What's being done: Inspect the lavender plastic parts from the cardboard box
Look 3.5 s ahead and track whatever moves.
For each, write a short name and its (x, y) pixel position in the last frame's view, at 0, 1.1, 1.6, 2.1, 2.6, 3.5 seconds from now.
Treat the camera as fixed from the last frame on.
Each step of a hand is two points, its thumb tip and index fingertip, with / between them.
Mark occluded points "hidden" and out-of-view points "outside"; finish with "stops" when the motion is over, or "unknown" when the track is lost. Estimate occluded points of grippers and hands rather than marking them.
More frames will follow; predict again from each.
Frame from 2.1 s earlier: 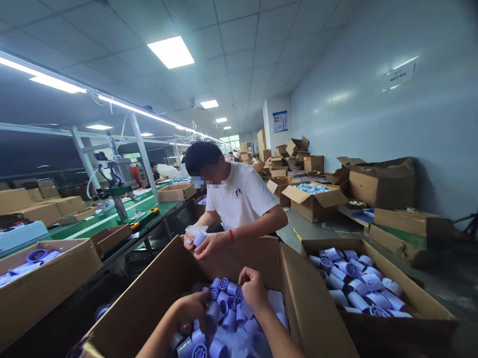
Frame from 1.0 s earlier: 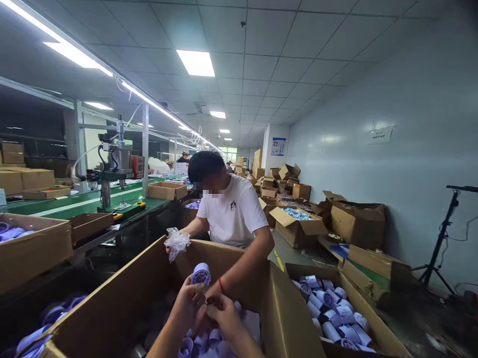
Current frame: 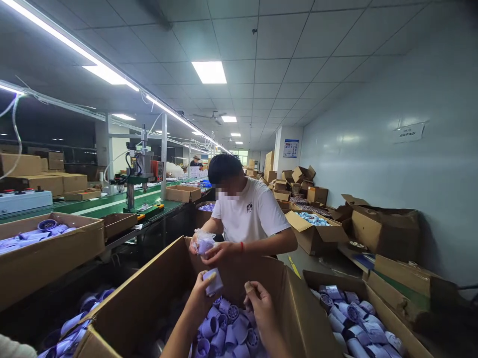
lavender plastic cylindrical part: hidden (224, 289) (227, 291) (235, 296) (238, 300) (243, 306)
right hand: (246, 283)/(245, 292) (239, 300)/(238, 297) (235, 300)/(234, 298) (236, 299)/(236, 289) (238, 300)/(236, 296) (240, 304)/(240, 292)

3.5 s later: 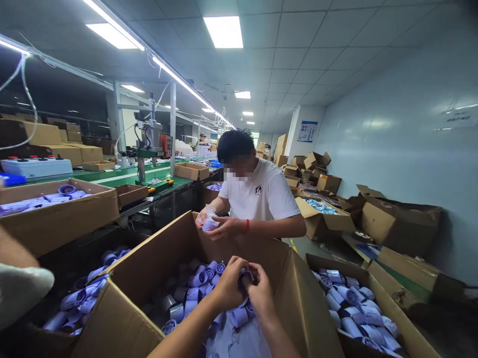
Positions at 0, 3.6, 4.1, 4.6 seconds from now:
lavender plastic cylindrical part: (246, 278) hidden (235, 272) (232, 266)

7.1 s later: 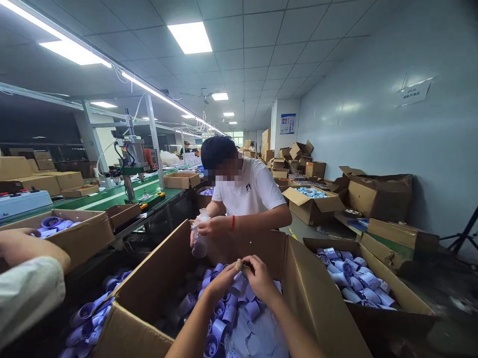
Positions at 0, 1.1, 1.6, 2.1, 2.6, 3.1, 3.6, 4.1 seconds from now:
left hand: (242, 261)/(250, 268) (237, 265)/(233, 248) (220, 245)/(225, 245) (226, 244)/(233, 242) (225, 243)/(234, 242) (226, 244)/(234, 245) (232, 247)/(236, 245) (237, 251)/(241, 247)
right hand: (241, 264)/(239, 265) (256, 258)/(252, 256) (253, 267)/(251, 264) (245, 268)/(246, 266) (246, 263)/(248, 261) (238, 269)/(242, 268) (240, 264)/(243, 265) (240, 264)/(239, 262)

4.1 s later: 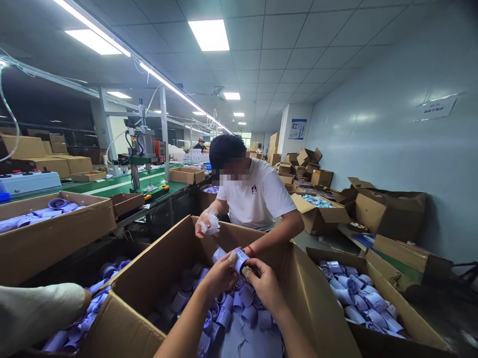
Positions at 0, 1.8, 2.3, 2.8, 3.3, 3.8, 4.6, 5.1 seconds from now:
left hand: (239, 253)/(243, 250) (237, 252)/(241, 256) (241, 259)/(249, 263) (241, 257)/(248, 263) (246, 261)/(248, 261) (246, 261)/(249, 264) (244, 261)/(246, 254) (244, 259)/(249, 258)
right hand: (242, 268)/(240, 265) (244, 268)/(241, 265) (246, 270)/(241, 267) (251, 273)/(240, 268) (252, 273)/(241, 264) (251, 274)/(241, 269) (250, 272)/(240, 259) (249, 270)/(241, 261)

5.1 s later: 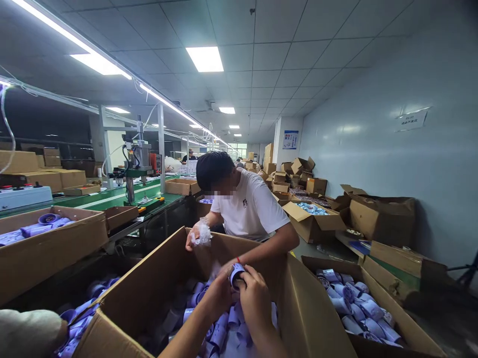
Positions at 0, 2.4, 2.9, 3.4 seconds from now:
left hand: (237, 269)/(242, 268) (223, 268)/(233, 266) (229, 256)/(238, 261) (228, 263)/(226, 267)
right hand: (242, 281)/(234, 272) (230, 288)/(231, 262) (362, 267)/(358, 270) (256, 273)/(252, 270)

